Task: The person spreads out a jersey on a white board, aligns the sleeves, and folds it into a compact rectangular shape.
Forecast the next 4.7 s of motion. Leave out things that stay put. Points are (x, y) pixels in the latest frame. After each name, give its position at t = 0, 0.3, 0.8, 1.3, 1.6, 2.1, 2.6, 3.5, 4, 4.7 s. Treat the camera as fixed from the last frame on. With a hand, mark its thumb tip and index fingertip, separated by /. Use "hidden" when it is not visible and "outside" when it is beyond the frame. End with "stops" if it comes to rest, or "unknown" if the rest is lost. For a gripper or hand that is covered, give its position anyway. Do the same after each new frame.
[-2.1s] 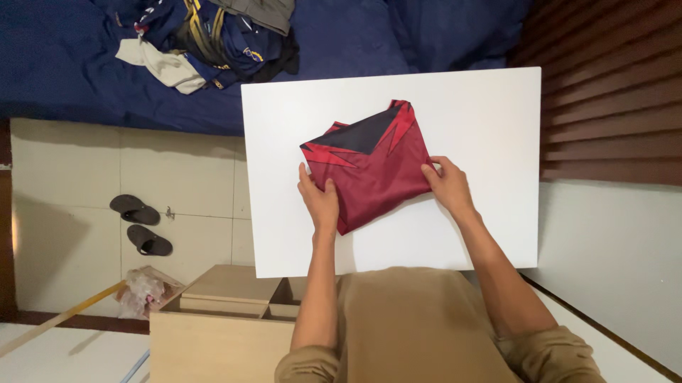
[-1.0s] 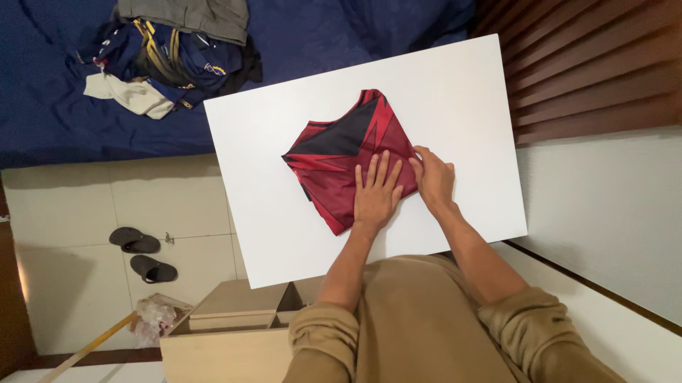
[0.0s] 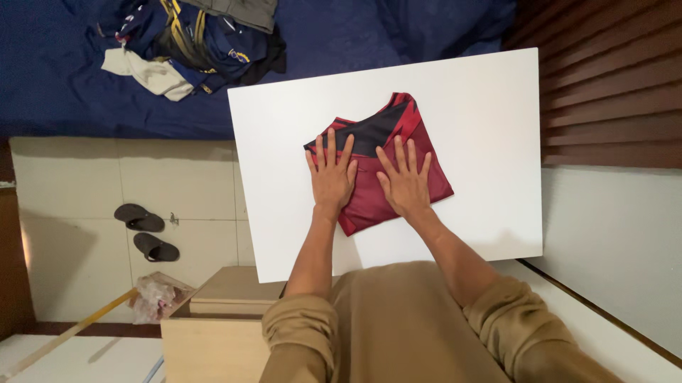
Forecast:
maroon jersey with red collar: (378, 164) (379, 167) (375, 166) (371, 169) (371, 166) (374, 162) (379, 172) (390, 189) (384, 198) (377, 179)
left hand: (357, 161)/(351, 136) (320, 178)/(305, 168) (328, 190)/(327, 189) (324, 186)/(323, 190) (329, 188)/(315, 174) (388, 190)/(378, 167) (367, 172)/(360, 157) (347, 198)/(365, 177) (298, 229)/(306, 206) (331, 205)/(324, 201)
right hand: (378, 174)/(379, 148) (386, 173)/(385, 148) (396, 192)/(394, 170) (405, 189)/(405, 169) (431, 184)/(458, 164) (408, 192)/(407, 191) (398, 187)/(401, 167) (384, 247)/(365, 221) (383, 248)/(358, 226) (370, 221)/(362, 198)

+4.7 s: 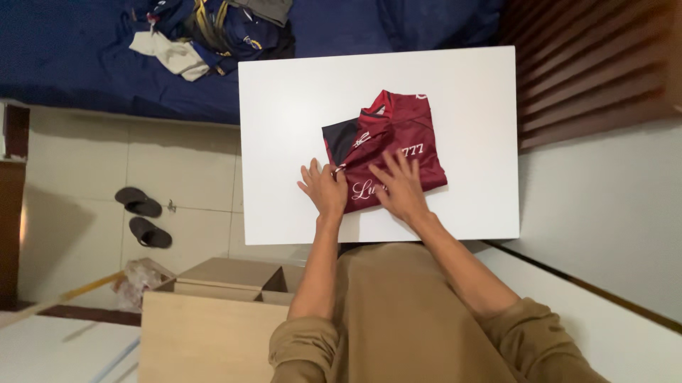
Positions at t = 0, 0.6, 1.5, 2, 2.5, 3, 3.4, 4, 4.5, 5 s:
maroon jersey with red collar: (386, 151) (382, 146) (370, 139) (364, 141) (368, 146) (365, 143) stops
left hand: (340, 173)/(334, 170) (332, 150)/(328, 149) (315, 117)/(310, 114) (314, 120)/(313, 121) (313, 119)/(314, 125) (306, 120)/(308, 125) (304, 126)/(305, 129) (315, 126)/(314, 130) (313, 121)/(309, 124) (307, 116)/(305, 121)
right hand: (376, 189)/(371, 166) (368, 179)/(367, 159) (369, 160)/(368, 140) (410, 119)/(416, 115) (414, 117)/(419, 115) (417, 117)/(420, 114) (418, 126)/(421, 121) (417, 128)/(421, 123) (413, 117)/(417, 114) (418, 112)/(419, 108)

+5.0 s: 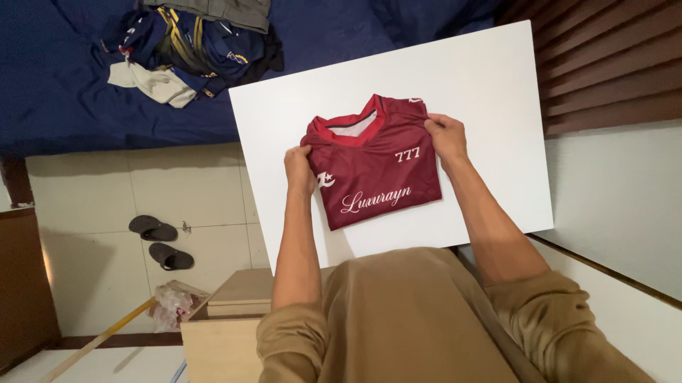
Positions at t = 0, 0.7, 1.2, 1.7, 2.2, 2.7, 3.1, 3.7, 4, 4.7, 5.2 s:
maroon jersey with red collar: (372, 162) (373, 165) (373, 165) (374, 166) (373, 169) (377, 165) (376, 161) (379, 168) (383, 172) (380, 168) (383, 174)
left hand: (308, 145)/(306, 151) (308, 142)/(305, 141) (306, 143)/(298, 140) (316, 159)/(315, 163) (317, 177)/(315, 178) (326, 196)/(326, 198) (336, 212)/(330, 206) (332, 214)/(321, 204) (379, 191)/(365, 168) (368, 186)/(351, 165) (338, 193)/(321, 195)
right hand: (426, 122)/(426, 116) (419, 117)/(415, 116) (423, 114)/(421, 110) (428, 128)/(424, 128) (429, 149)/(427, 144) (436, 172)/(436, 171) (438, 184)/(442, 180) (425, 187)/(426, 164) (392, 181)/(392, 152) (401, 169)/(394, 143) (428, 164)/(441, 143)

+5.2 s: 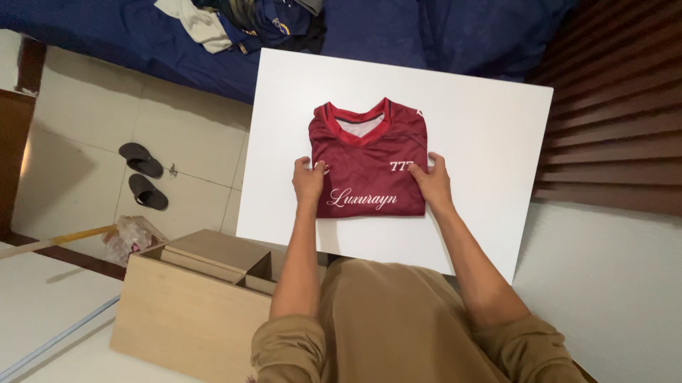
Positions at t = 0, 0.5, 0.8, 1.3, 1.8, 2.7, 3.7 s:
maroon jersey with red collar: (369, 161) (376, 173) (365, 171) (294, 143) (179, 85) (97, 2) outside
left hand: (322, 162)/(307, 160) (328, 176)/(330, 173) (312, 178)/(313, 169) (231, 167)/(232, 155) (100, 118)/(101, 104) (14, 47)/(11, 33) outside
right hand: (411, 166)/(431, 153) (420, 170)/(420, 165) (414, 167)/(413, 158) (349, 122)/(349, 110) (242, 47)/(241, 37) outside outside

